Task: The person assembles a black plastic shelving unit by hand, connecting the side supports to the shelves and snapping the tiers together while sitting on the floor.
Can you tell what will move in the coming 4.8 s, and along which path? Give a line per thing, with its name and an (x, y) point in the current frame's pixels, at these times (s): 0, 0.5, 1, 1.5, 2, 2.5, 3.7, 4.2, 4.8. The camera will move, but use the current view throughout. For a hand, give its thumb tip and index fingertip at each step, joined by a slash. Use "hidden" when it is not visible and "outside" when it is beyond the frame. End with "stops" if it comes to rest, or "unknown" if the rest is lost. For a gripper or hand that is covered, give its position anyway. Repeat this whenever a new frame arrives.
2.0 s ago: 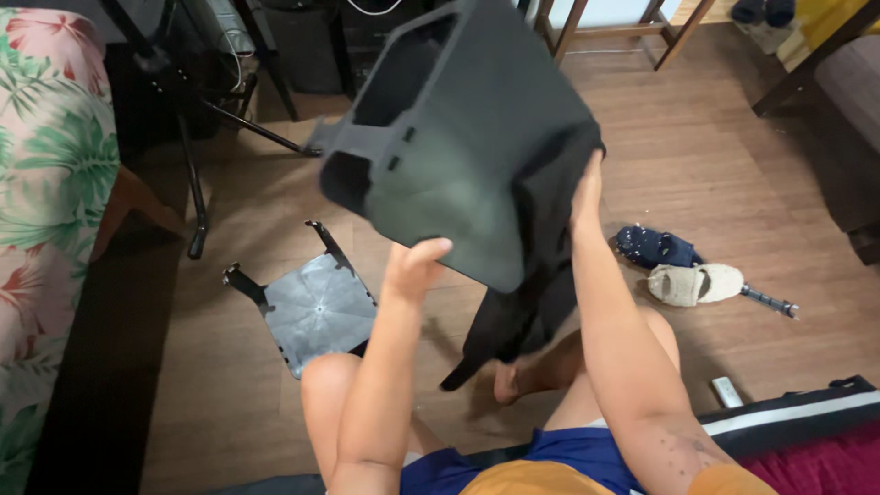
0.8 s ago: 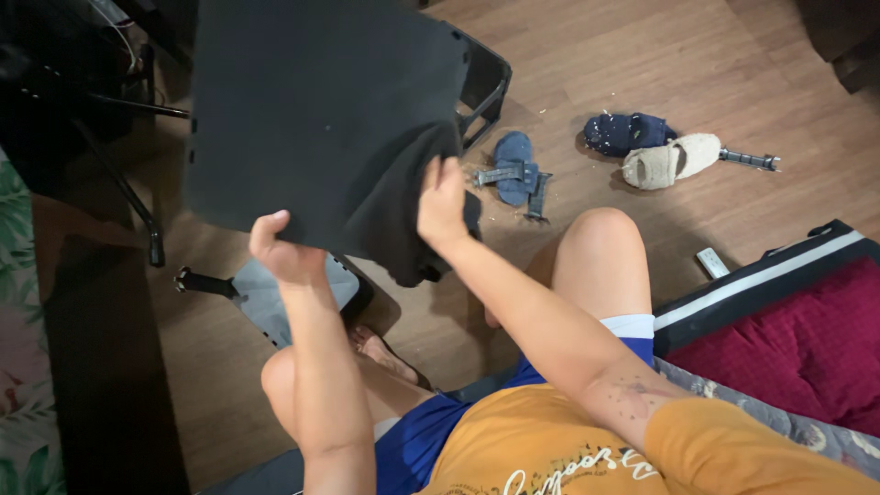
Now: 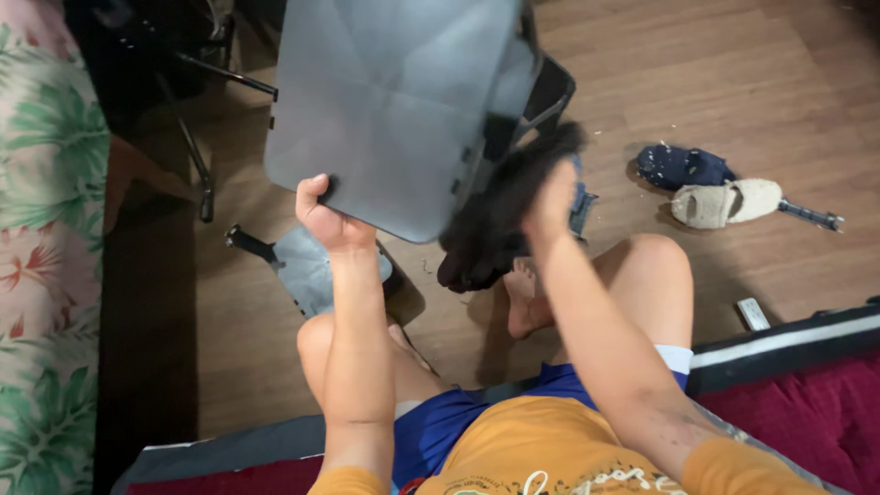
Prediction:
black plastic shelf section with flat top panel: (406, 110) (410, 119) (416, 128) (429, 128) (433, 133) (527, 107) (433, 116) (475, 116) (459, 95)
black cloth: (502, 213) (497, 256) (478, 271) (476, 266) (483, 269) (520, 256) (747, 228) (540, 266) (540, 266)
left hand: (323, 177)/(330, 138) (331, 171)/(334, 134) (346, 156)/(353, 128) (391, 159)/(392, 145) (385, 155)/(387, 140) (409, 271)/(422, 219) (383, 154)/(401, 150) (403, 152)/(415, 150) (415, 164)/(430, 163)
right hand: (543, 156)/(525, 166) (514, 193)/(509, 170) (507, 193)/(498, 180) (490, 204)/(489, 194) (502, 201)/(499, 192) (591, 182)/(578, 177) (780, 223)/(775, 222) (497, 138)/(487, 120) (429, 149)/(441, 158)

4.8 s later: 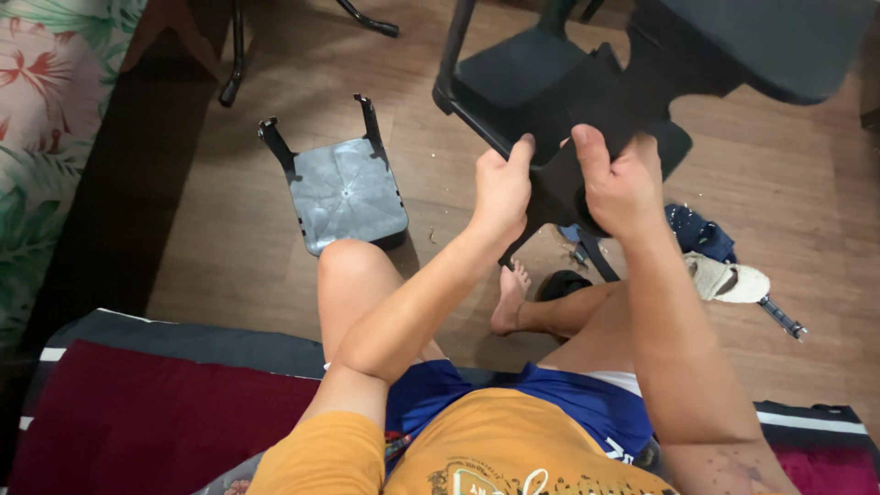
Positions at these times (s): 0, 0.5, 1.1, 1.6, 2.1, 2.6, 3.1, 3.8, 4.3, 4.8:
black plastic shelf section with flat top panel: (619, 89) (611, 95) (656, 66) (642, 47) (628, 61) (631, 58) (628, 55) (635, 64) (627, 71) (613, 122)
left hand: (527, 138)/(539, 143) (540, 136)/(543, 152) (567, 96)/(512, 79) (778, 137)/outside (758, 138)/(745, 11) (749, 139)/(728, 20) (745, 140)/(721, 23) (758, 134)/(731, 17) (742, 140)/(723, 20) unknown
right hand: (577, 128)/(574, 142) (729, 150)/(867, 51) (820, 109)/(831, 70) (832, 116)/(843, 77) (797, 100)/(826, 74) (804, 100)/(831, 71) (811, 103)/(832, 70) (809, 101)/(828, 78) (779, 136)/(795, 101) (746, 220)/(768, 184)

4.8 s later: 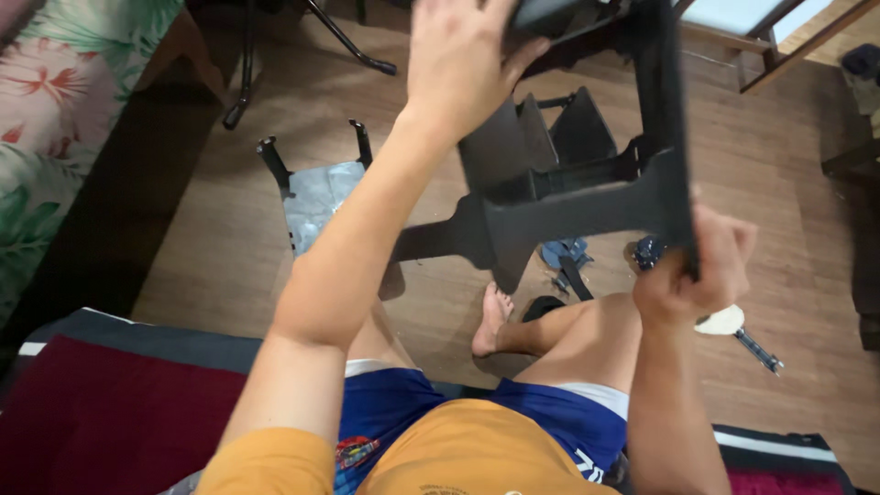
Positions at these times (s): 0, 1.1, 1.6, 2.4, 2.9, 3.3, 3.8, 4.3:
black plastic shelf section with flat top panel: (577, 138) (596, 236) (562, 168) (350, 107) (418, 117) (419, 132) (439, 138) (497, 185)
black plastic shelf section with protruding supports: (323, 203) (323, 203) (323, 203) (323, 203) (323, 203) (266, 152) (244, 158) (293, 148)
right hand: (693, 230)/(707, 195) (723, 121)/(701, 67) (665, 132)/(629, 131) (411, 138)/(407, 143) (437, 131)/(432, 135) (427, 134)/(423, 139) (441, 140)/(437, 145) (463, 167)/(457, 171)

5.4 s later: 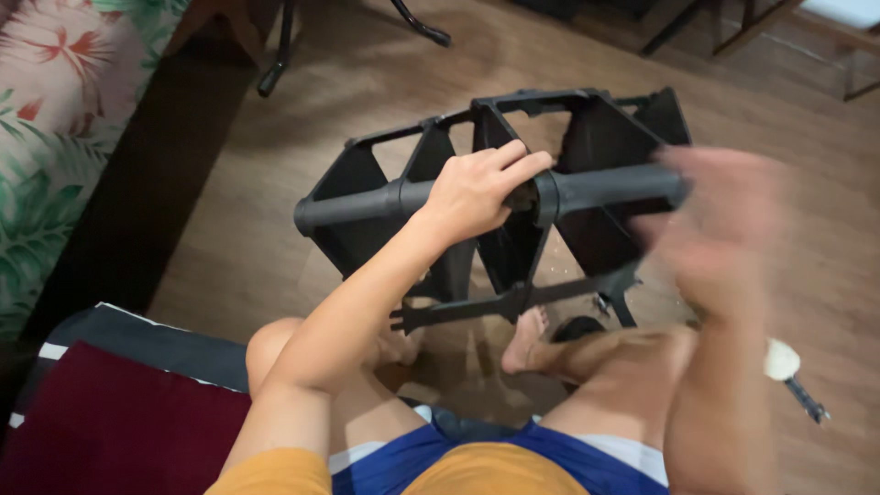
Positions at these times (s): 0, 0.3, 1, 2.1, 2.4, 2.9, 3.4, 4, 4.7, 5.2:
black plastic shelf section with flat top panel: (584, 199) (561, 247) (607, 252) (531, 229) (533, 207) (533, 217) (531, 205) (531, 223) (519, 236) (514, 233)
black plastic shelf section with protruding supports: (392, 220) (383, 250) (405, 233) (369, 232) (374, 229) (378, 226) (377, 229) stops
left hand: (513, 199)/(544, 159) (497, 227)/(525, 199) (506, 246)/(514, 231) (482, 267)/(477, 258) (484, 263)/(481, 256) (483, 264)/(482, 257) (488, 265)/(483, 259) (492, 265)/(476, 260) (471, 274)/(462, 261) (459, 203)/(458, 179)
right hand: (661, 226)/(692, 184) (525, 247)/(539, 221) (550, 279)/(578, 267) (509, 272)/(517, 255) (507, 271)/(517, 252) (507, 272)/(515, 252) (499, 273)/(509, 256) (491, 274)/(500, 258) (490, 292)/(495, 278) (491, 208)/(486, 173)

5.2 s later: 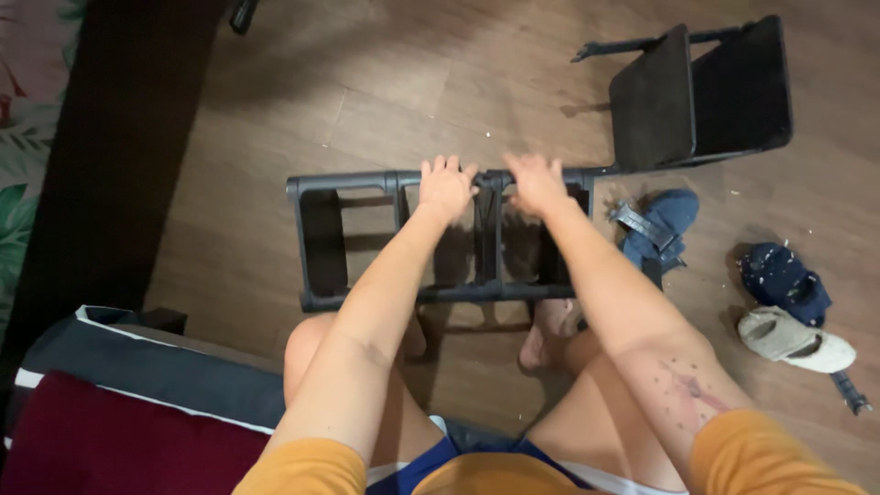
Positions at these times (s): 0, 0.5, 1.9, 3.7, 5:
black plastic shelf section with flat top panel: (540, 234) (553, 194) (609, 189) (664, 192) (566, 126)
black plastic shelf section with protruding supports: (371, 238) (377, 223) (364, 213) (441, 179) (435, 195)
left hand: (473, 197)/(472, 166) (480, 181)/(494, 155) (511, 175)/(535, 139) (452, 252)/(438, 237) (451, 240)/(437, 224)
right hand: (513, 202)/(508, 157) (539, 183)/(527, 160) (587, 178)/(571, 155) unknown

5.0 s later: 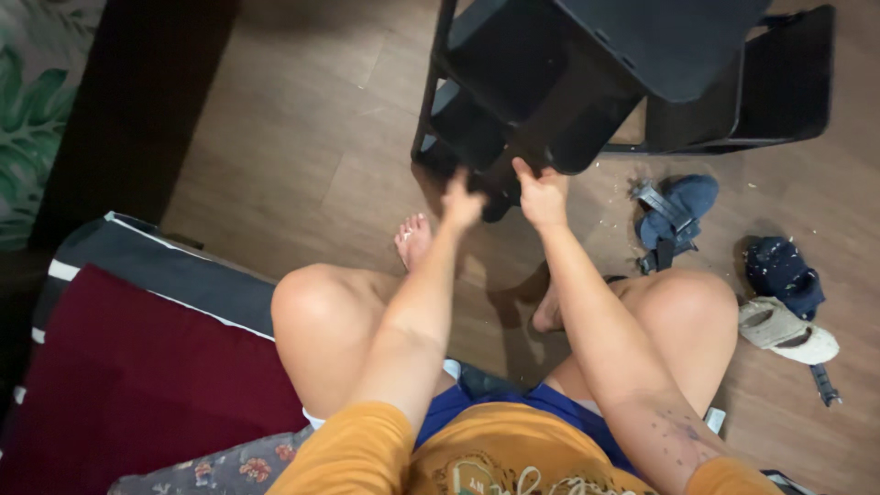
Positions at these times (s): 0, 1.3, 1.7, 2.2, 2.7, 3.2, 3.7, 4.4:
black plastic shelf section with flat top panel: (605, 69) (608, 92) (603, 92) (605, 96) (528, 92) (513, 55) outside (577, 94)
black plastic shelf section with protruding supports: (467, 131) (464, 154) (460, 159) (457, 161) (428, 150) (519, 162) (501, 118) (604, 157)
left hand: (475, 182)/(461, 166) (494, 208)/(483, 185) (493, 208)/(483, 188) (500, 208)/(486, 183) (418, 143)/(419, 138) (495, 144)/(462, 99) (476, 135)/(496, 48) (637, 238)/(663, 191)
right hand: (516, 165)/(524, 167) (513, 196)/(520, 203) (518, 193)/(525, 204) (513, 191)/(521, 206) (442, 201)/(455, 179) (556, 120)/(589, 100) (476, 161)/(488, 128) (715, 236)/(709, 232)

